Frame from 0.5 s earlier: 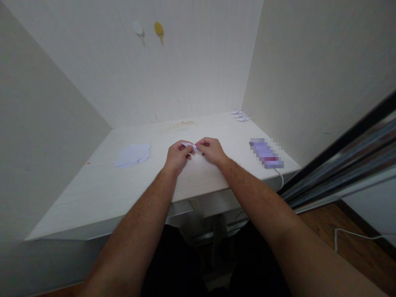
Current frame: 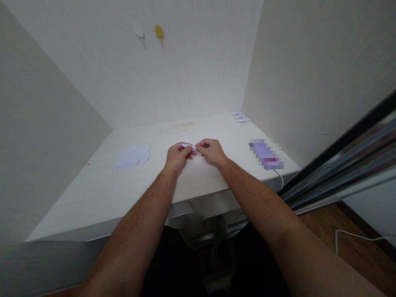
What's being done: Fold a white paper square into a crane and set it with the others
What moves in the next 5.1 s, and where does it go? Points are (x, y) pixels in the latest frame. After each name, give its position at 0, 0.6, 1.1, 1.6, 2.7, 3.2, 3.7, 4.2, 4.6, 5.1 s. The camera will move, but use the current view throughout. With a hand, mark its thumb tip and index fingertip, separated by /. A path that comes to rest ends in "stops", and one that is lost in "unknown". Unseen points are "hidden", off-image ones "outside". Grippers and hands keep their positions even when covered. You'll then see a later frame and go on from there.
right hand: (196, 148)/(195, 148) (196, 148)/(196, 149) (196, 148)/(197, 151) (195, 149)/(196, 152) (195, 148)/(196, 151) (195, 149)/(195, 149) (196, 148)/(196, 149) (195, 148)/(197, 151) (196, 149)/(198, 151) (224, 137)/(229, 129)

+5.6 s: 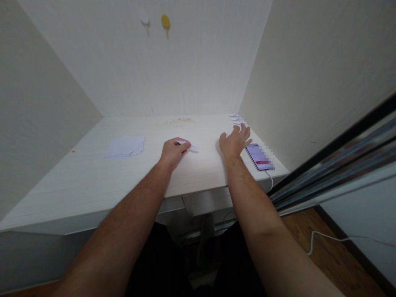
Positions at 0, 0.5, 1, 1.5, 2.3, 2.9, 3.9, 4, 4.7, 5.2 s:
right hand: (225, 135)/(231, 128) (187, 136)/(189, 140) (188, 143)/(191, 145) (188, 144)/(191, 145) (188, 145)/(190, 147) (190, 142)/(192, 144) stops

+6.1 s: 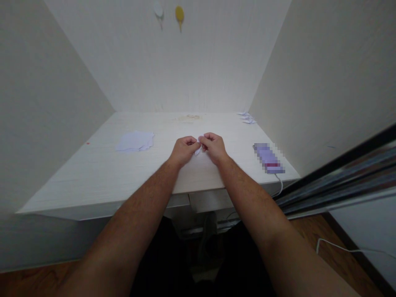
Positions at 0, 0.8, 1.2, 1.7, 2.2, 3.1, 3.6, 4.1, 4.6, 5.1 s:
folded white paper: (199, 148) (198, 140) (198, 139) (197, 139) (197, 139) (197, 140) stops

